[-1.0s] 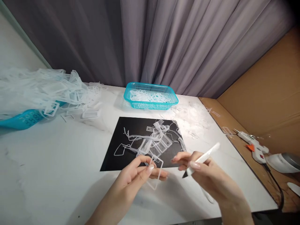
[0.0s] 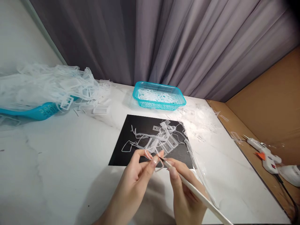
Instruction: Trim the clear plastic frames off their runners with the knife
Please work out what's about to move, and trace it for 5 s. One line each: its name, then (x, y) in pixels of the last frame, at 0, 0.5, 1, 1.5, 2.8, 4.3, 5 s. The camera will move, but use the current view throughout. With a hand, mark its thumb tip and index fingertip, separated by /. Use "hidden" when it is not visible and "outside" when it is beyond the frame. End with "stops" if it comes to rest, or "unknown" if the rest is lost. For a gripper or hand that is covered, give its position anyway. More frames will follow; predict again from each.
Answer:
white craft knife: (192, 189) (204, 186) (212, 169) (205, 167) (181, 199) (184, 197) (174, 199)
clear rectangular plastic frame: (156, 160) (160, 165) (171, 170) (172, 171) (159, 162) (159, 166) (157, 167)
left hand: (159, 159)/(152, 159) (157, 158)/(157, 148) (165, 167)/(171, 170) (162, 168)/(169, 179) (153, 163)/(158, 160) (151, 162)/(156, 174) (150, 165)/(154, 177)
right hand: (172, 169)/(167, 164) (180, 168)/(176, 165) (197, 158)/(190, 164) (188, 156)/(183, 163) (167, 184)/(164, 179) (171, 184)/(166, 177) (163, 184)/(158, 178)

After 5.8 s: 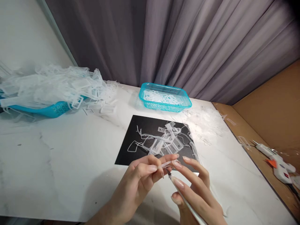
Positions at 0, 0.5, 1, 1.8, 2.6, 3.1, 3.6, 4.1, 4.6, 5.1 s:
white craft knife: (187, 200) (190, 196) (188, 197) (227, 183) (228, 186) (204, 193) (212, 191) (213, 191) (208, 191) (196, 191)
clear rectangular plastic frame: (166, 167) (166, 168) (166, 168) (167, 165) (168, 165) (170, 164) (175, 166) (177, 165) (175, 162) (171, 163)
left hand: (156, 166)/(160, 176) (156, 168)/(162, 180) (157, 166)/(163, 177) (159, 160)/(167, 169) (159, 156)/(163, 160) (160, 155)/(166, 158) (165, 158)/(171, 172) (169, 164)/(173, 168) (167, 162)/(173, 166) (166, 163)/(169, 170)
right hand: (178, 190)/(171, 182) (177, 181)/(172, 175) (178, 189)/(170, 177) (203, 162)/(198, 157) (198, 160)/(190, 155) (182, 168)/(195, 180) (189, 164)/(203, 177) (192, 163)/(206, 177) (190, 162)/(203, 174) (179, 159)/(191, 170)

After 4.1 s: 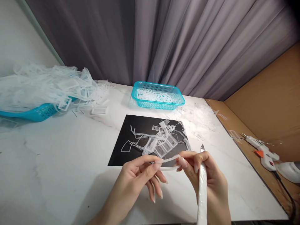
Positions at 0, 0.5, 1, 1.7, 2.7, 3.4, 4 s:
white craft knife: (202, 186) (198, 186) (187, 187) (187, 188) (193, 192) (181, 194) (188, 193)
clear rectangular plastic frame: (169, 163) (167, 161) (163, 162) (160, 169) (146, 159) (148, 159) (150, 159)
left hand: (161, 163)/(165, 166) (159, 161)/(165, 164) (157, 162)/(161, 169) (167, 177)/(159, 189) (148, 164)/(147, 156) (146, 161)/(150, 152) (145, 166)/(155, 148)
right hand: (183, 160)/(197, 173) (181, 160)/(193, 170) (171, 157)/(183, 167) (165, 156)/(178, 164) (176, 175)/(175, 174) (167, 186)/(164, 174) (181, 186)/(171, 173)

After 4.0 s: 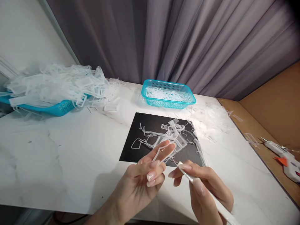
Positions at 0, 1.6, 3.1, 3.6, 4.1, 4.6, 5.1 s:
white craft knife: (206, 194) (192, 202) hidden (209, 194) (206, 199) (203, 206) (203, 199)
clear rectangular plastic frame: (163, 156) (162, 160) (161, 164) (165, 167) stops
left hand: (158, 162)/(167, 145) (160, 181)/(171, 144) (158, 190)/(171, 145) (176, 191)/(168, 141) (176, 193)/(166, 142) (174, 197)/(166, 139) (171, 194)/(163, 136)
right hand: (197, 186)/(187, 172) (189, 198)/(174, 186) unknown

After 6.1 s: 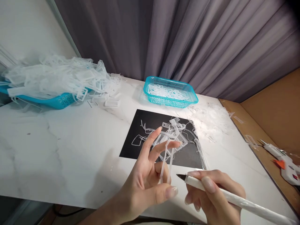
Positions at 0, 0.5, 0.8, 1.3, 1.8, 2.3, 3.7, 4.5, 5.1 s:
white craft knife: (227, 196) (227, 199) (226, 199) (222, 204) (219, 194) (217, 184) (196, 80) (187, 130) (182, 136)
clear rectangular plastic frame: (167, 164) (167, 165) (168, 165) (168, 165) (170, 166) (174, 171) hidden hidden hidden
clear plastic runner with attached frames: (172, 141) (172, 141) (172, 141) (172, 141) (172, 141) (172, 141) (172, 141) (168, 144) (166, 144)
left hand: (177, 190)/(160, 130) (177, 192)/(162, 130) (177, 193)/(163, 130) (175, 197)/(163, 130) (174, 198)/(159, 129) (184, 207)/(163, 130) (50, 69)/(38, 27) (158, 150)/(151, 145) (156, 146)/(152, 146)
right hand: (205, 179)/(192, 177) (197, 182)/(187, 181) (199, 183)/(187, 180) (202, 202)/(187, 184) unknown

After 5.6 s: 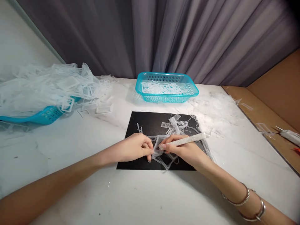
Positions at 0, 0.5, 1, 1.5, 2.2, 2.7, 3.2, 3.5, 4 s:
white craft knife: (182, 141) (180, 143) (180, 143) (179, 144) (195, 153) (216, 137) (248, 121) (216, 137) (196, 143)
left hand: (155, 151)/(153, 158) (153, 152)/(149, 159) (153, 151)/(150, 159) (154, 152)/(152, 160) (156, 151)/(154, 157) (155, 149)/(150, 156) (151, 150)/(148, 158) (158, 150)/(157, 156) (160, 152)/(159, 158)
right hand: (162, 146)/(166, 151) (159, 148)/(162, 152) (159, 148)/(161, 153) (159, 148)/(160, 152) (167, 144)/(168, 154) (181, 131)/(183, 140) (216, 111)/(215, 117) (183, 135)/(186, 142) (169, 143)/(174, 152)

